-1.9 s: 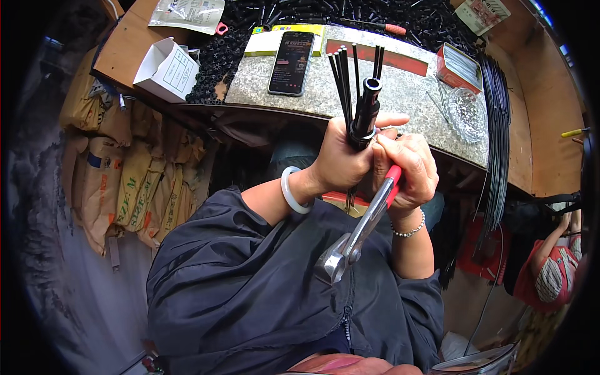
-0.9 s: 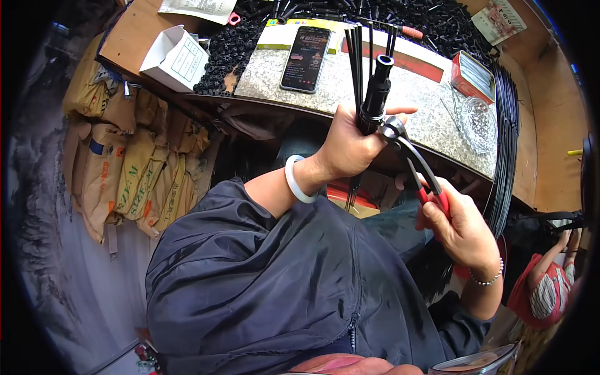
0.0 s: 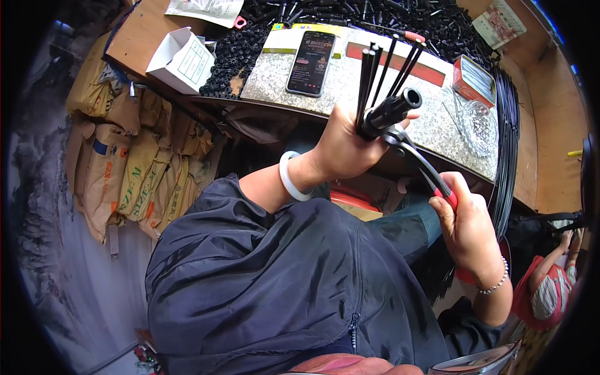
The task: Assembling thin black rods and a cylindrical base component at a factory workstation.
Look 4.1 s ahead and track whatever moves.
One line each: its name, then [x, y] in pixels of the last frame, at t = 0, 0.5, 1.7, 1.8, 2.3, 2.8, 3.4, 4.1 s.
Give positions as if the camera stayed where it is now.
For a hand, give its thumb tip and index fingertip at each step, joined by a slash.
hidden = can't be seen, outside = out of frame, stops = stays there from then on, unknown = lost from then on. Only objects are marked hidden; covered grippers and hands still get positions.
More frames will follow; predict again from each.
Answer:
red-handled pincers: [427, 171] [427, 121] [438, 132] stops
black rod assembly with cylindrical base: [373, 124] [328, 92] [427, 241] [436, 257] [456, 290] [435, 284] [408, 294] [447, 205]
left hand: [399, 124]/[414, 115] [368, 83]/[382, 70] [259, 71]/[258, 66] [256, 69]/[256, 63] [227, 51]/[228, 43] [395, 204]/[421, 188] [490, 340]/[494, 349] [478, 222]/[485, 200]
right hand: [433, 199]/[437, 183] [432, 144]/[445, 122] [447, 239]/[430, 238] [460, 264]/[439, 260] [454, 267]/[441, 257] [428, 238]/[424, 237] [398, 246]/[391, 248] [386, 198]/[383, 208]

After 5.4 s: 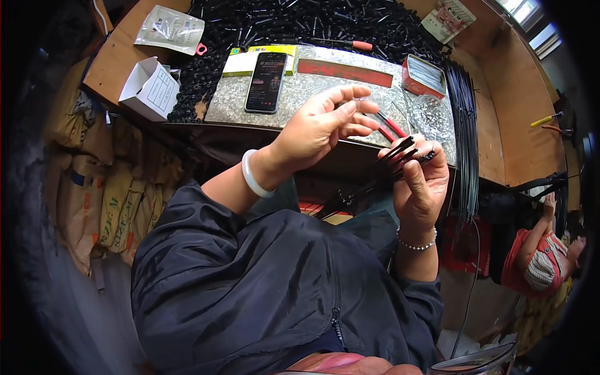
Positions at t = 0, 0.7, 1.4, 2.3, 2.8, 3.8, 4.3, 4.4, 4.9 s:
black rod assembly with cylindrical base: [367, 181] [370, 172] [369, 179] [370, 181] [372, 183] [359, 177] [367, 151] [365, 147] [351, 156]
small black round cap: hidden [409, 96] [409, 121] [405, 150] [404, 137] [386, 133] [386, 116] [379, 121] [356, 137]
left hand: [355, 100]/[368, 92] [400, 89]/[417, 80] [398, 121]/[412, 105] [387, 159]/[401, 143] [396, 151]/[407, 62] [383, 159]/[397, 137] [392, 133]/[416, 96] [386, 123]/[409, 83] [382, 140]/[388, 140]
right hand: [405, 167]/[414, 156] [383, 158]/[392, 149] [380, 159]/[383, 138] [384, 169]/[379, 152] [387, 167]/[378, 157] [385, 164]/[345, 158] [367, 146]/[359, 130] [354, 143]/[361, 128] [361, 171]/[381, 142]

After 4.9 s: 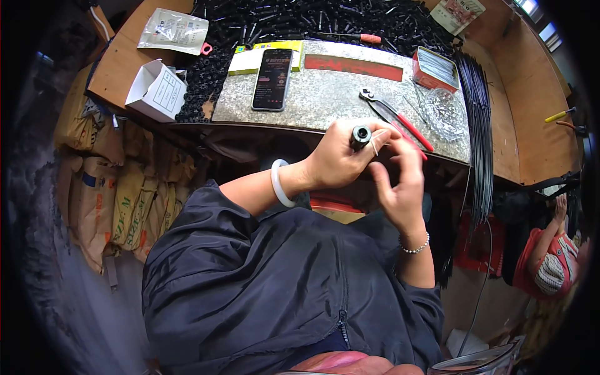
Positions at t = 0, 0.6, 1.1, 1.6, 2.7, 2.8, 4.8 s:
red-handled pincers: [394, 118] [384, 110] [412, 155] [406, 160] [383, 191] [383, 189] [444, 105]
black rod assembly with cylindrical base: [356, 155] [333, 140] [337, 126] [344, 131] [347, 155] [348, 155] [352, 150]
small black round cap: [361, 134] [334, 119] [341, 106] [350, 110] [351, 140] [352, 140] [357, 136]
left hand: [389, 137]/[395, 137] [368, 116]/[381, 117] [359, 102]/[372, 98] [369, 110]/[380, 109] [379, 141]/[392, 136] [379, 141]/[392, 137] [384, 138]/[394, 134]
right hand: [369, 169]/[389, 138] [399, 131]/[407, 128] [420, 183]/[428, 161] [417, 194]/[430, 189] [381, 233]/[381, 191] [385, 227]/[384, 185] [450, 115]/[458, 116]

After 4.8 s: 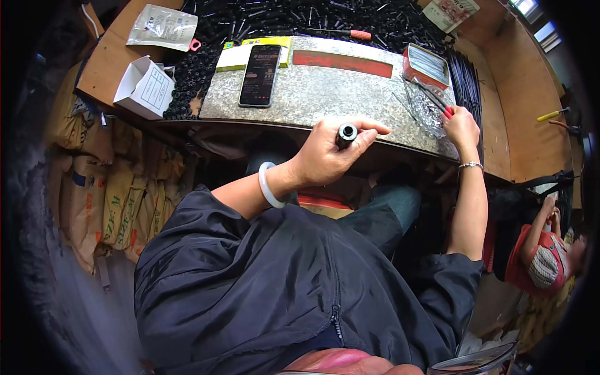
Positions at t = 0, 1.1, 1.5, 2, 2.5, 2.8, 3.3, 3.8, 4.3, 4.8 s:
red-handled pincers: [437, 103] [393, 224] [427, 172] [384, 194] [391, 192] [382, 189] [390, 195] [380, 176] [372, 229] [384, 217]
black rod assembly with cylindrical base: [342, 146] [349, 156] [342, 147] [348, 156] [347, 156] [349, 155] [341, 144] [346, 143] [350, 153] [348, 153]
small black round cap: [348, 132] [355, 141] [346, 131] [354, 141] [354, 143] [355, 140] [342, 126] [351, 127] [355, 138] [355, 138]
left hand: [375, 135]/[386, 131] [389, 160]/[388, 164] [382, 149]/[382, 150] [380, 149]/[376, 149] [379, 149]/[373, 149] [381, 148]/[376, 150] [380, 138]/[382, 146] [384, 135]/[380, 153] [383, 138]/[395, 138] [387, 155]/[392, 137]
right hand: [443, 114]/[451, 115] [384, 170]/[396, 158] [390, 186]/[395, 158] [384, 217]/[374, 202] [390, 213]/[379, 197] [378, 207]/[382, 222] [380, 152]/[388, 141] [382, 153]/[389, 142] [353, 161]/[373, 146] [355, 165]/[368, 145]

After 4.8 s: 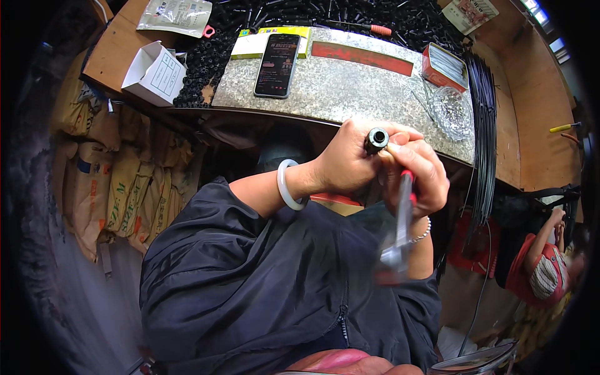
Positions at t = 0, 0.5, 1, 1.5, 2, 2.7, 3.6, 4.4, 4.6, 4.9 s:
red-handled pincers: [403, 220] [419, 146] [416, 163] [411, 156] [424, 112] [411, 108] stops
black rod assembly with cylindrical base: [371, 152] [346, 117] [356, 122] [352, 119] [336, 138] [329, 106] [243, 227] hidden hidden hidden
small black round cap: [379, 137] [350, 95] [363, 105] [359, 97] [350, 81] hidden hidden hidden hidden hidden
left hand: [412, 158]/[415, 139] [384, 96]/[397, 90] [390, 107]/[402, 104] [390, 103]/[403, 108] [385, 93]/[393, 85] [331, 140]/[322, 128] [255, 259]/[248, 258] [237, 191]/[234, 187] [221, 170]/[220, 166] [281, 148]/[284, 143]
right hand: [378, 166]/[394, 146] [418, 178]/[406, 150] [422, 195]/[419, 189] [413, 186]/[414, 179] [427, 140]/[433, 119] [449, 285]/[452, 248] [352, 226]/[364, 226] [500, 189]/[500, 193] [494, 151]/[495, 154] [485, 137]/[483, 144]

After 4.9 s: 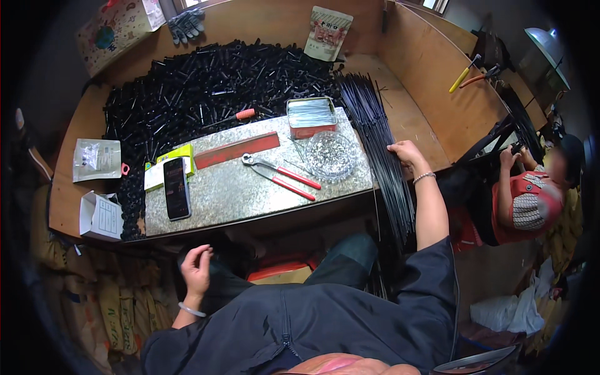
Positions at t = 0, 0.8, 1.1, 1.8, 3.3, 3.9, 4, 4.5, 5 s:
bundle of thin black rods: hidden [417, 115] [308, 106] [186, 164] [234, 163] [236, 171] [237, 179] [248, 214] [247, 219]
left hand: [206, 252]/[207, 247] [272, 250]/[276, 239] [284, 174]/[226, 102] [209, 161]/[182, 129] [251, 190]/[252, 179] [227, 172]/[226, 136] [245, 220]/[253, 166] [249, 225]/[273, 219] [252, 223]/[274, 219]
right hand: [388, 145]/[389, 152] [414, 108]/[408, 109] [325, 153]/[314, 141] [249, 224]/[238, 208] [300, 261]/[289, 267] [274, 231]/[275, 235] [274, 231]/[276, 235] [287, 153]/[291, 149] [311, 116]/[314, 113]

